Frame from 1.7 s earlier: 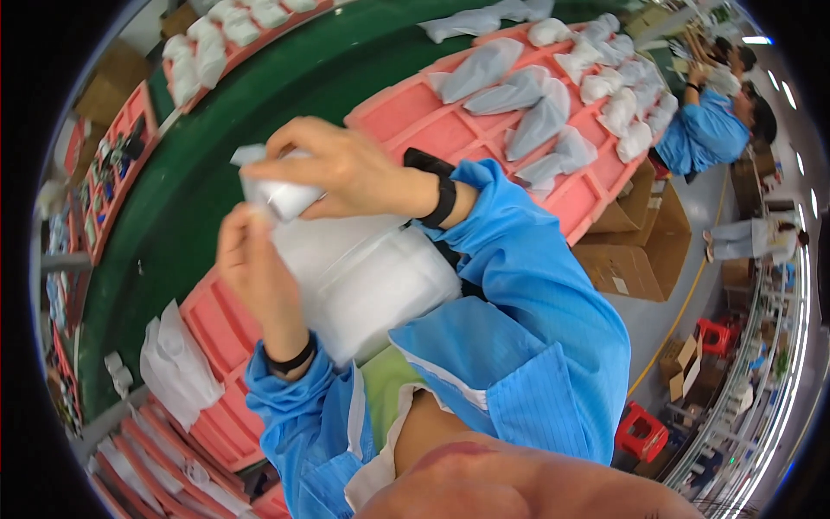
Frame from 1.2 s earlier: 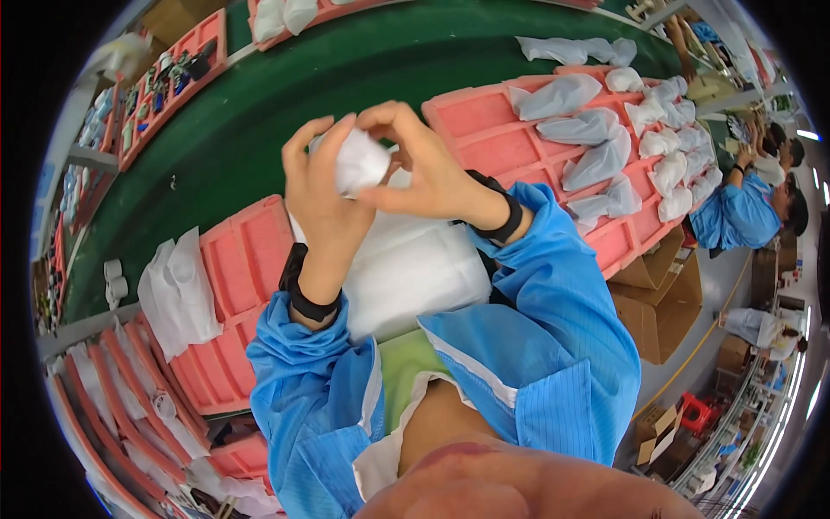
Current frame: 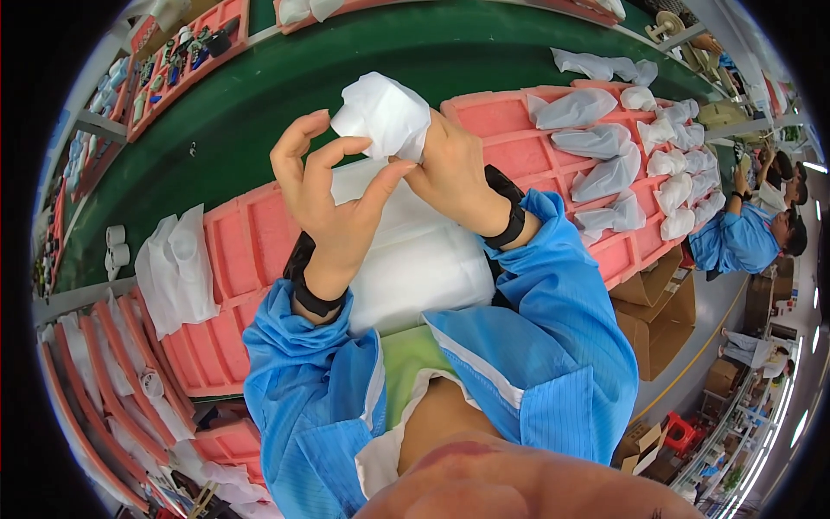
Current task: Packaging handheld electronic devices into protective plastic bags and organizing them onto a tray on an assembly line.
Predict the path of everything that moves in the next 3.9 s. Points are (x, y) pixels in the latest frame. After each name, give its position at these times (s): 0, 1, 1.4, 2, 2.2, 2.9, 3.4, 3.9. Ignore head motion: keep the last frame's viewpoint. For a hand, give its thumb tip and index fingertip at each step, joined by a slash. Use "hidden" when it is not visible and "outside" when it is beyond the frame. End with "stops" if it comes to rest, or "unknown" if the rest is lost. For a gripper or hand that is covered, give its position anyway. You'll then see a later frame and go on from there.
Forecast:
white handheld fan: (386, 119) (449, 83) (326, 196) (175, 341) (172, 333) hidden hidden hidden
translucent white protective bag: (381, 117) (386, 114) (302, 218) (176, 340) (173, 332) hidden hidden (189, 371)
white handheld fan: (117, 258) (117, 258) (117, 258) (117, 258) (117, 258) (128, 247) (202, 170) (477, 85)
left hand: (399, 154)/(368, 143) (376, 148)/(340, 88) (336, 253)/(312, 186) (186, 354)/(165, 352) (180, 342)/(158, 338) (144, 231)/(128, 231) (206, 184)/(190, 158) (427, 168)/(416, 145)
right hand: (394, 152)/(401, 117) (425, 156)/(406, 107) (420, 152)/(417, 90) (423, 131)/(411, 106) (425, 130)/(414, 119) (414, 136)/(405, 129) (396, 159)/(387, 128) (461, 113)/(477, 59)

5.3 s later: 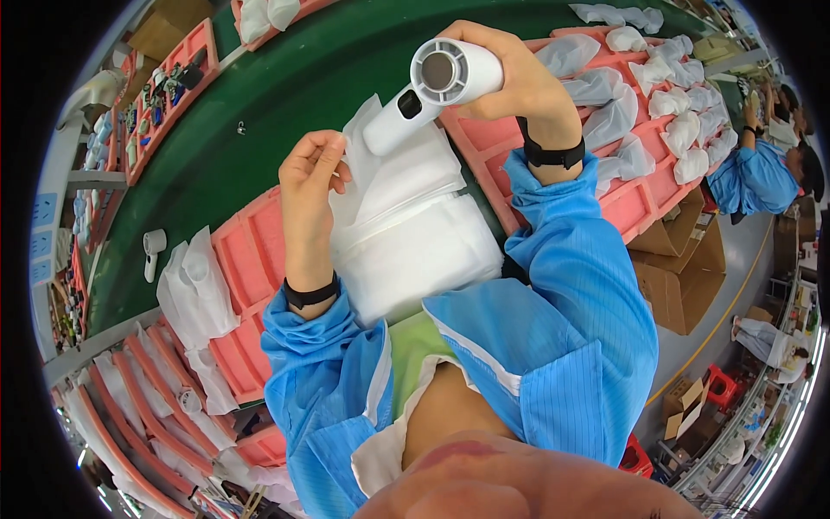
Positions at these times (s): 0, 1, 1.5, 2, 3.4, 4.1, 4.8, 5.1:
white handheld fan: (438, 86) (452, 57) (468, 79) (354, 134) (337, 122) (327, 180) (229, 363) hidden
translucent white protective bag: (373, 153) (397, 156) (386, 161) (309, 142) (316, 131) (298, 205) (231, 373) (231, 373)
white handheld fan: (153, 248) (153, 248) (153, 248) (153, 248) (153, 248) (153, 248) (153, 248) (187, 197)
left hand: (343, 141)/(347, 139) (422, 175)/(414, 171) (363, 150)/(361, 148) (295, 147)/(287, 126) (364, 170)/(306, 154) (333, 216)/(290, 172) (220, 330)/(195, 322) (200, 194)/(173, 186)
right hand: (464, 107)/(436, 54) (471, 87)/(459, 30) (491, 101)/(466, 43) (371, 151)/(338, 105) (368, 138)/(362, 102) (375, 234)/(336, 199) (394, 185)/(372, 183) (392, 183)/(371, 175)

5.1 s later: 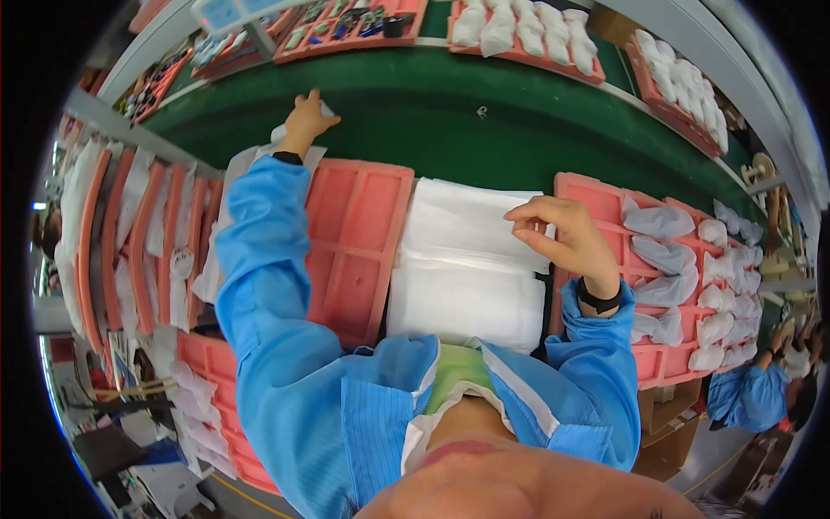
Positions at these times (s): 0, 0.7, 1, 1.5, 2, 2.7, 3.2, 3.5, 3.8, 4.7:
white handheld fan: (315, 114) (555, 173) (601, 159) (609, 187) (519, 184) (489, 172) (499, 164) (493, 171) (492, 160) (283, 257)
translucent white protective bag: hidden hidden (503, 211) (518, 213) (492, 167) (501, 176) (496, 164) (493, 171) (493, 165) (278, 265)
left hand: (331, 121)/(315, 95) (551, 191)/(543, 142) (525, 233)/(529, 215) (508, 190)/(505, 193) (498, 198)/(501, 187) (495, 198)/(488, 143) (511, 193)/(501, 170) (480, 150)/(468, 136) (497, 159)/(482, 131) (304, 260)/(287, 225)
right hand: (521, 234)/(512, 218) (534, 179)/(554, 143) (579, 170)/(606, 141) (589, 205)/(606, 163) (495, 206)/(509, 150) (494, 214)/(513, 158) (509, 196)/(520, 167) (500, 213)/(505, 184) (500, 215)/(502, 181) (562, 164)/(557, 157)

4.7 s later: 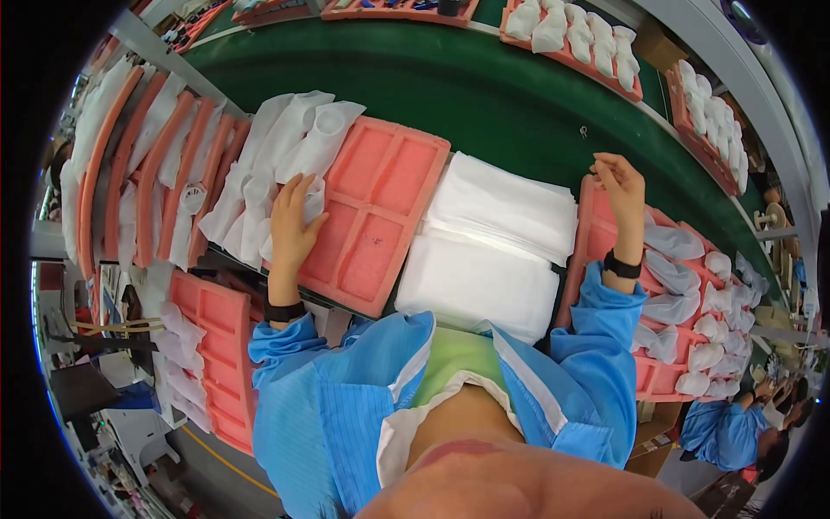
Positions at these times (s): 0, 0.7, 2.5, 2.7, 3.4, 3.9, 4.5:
small metal clip: (584, 131) (584, 131) (584, 131) (584, 131) (617, 148) (597, 112) hidden
left hand: (321, 214)/(312, 176) (306, 208)/(294, 175) (499, 217)/(511, 194) stops
right hand: (594, 168)/(590, 160) (572, 177)/(573, 170) (542, 184)/(542, 183) (547, 178)/(545, 177) (609, 149)/(615, 148) (598, 117)/(595, 108) (628, 145)/(635, 137)

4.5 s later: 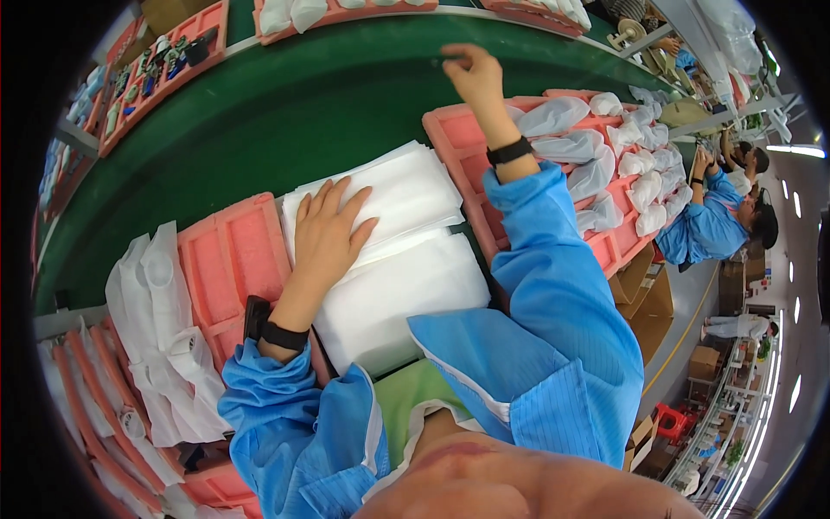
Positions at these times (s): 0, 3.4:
right hand: (450, 56)/(452, 43) (408, 128)/(401, 126)

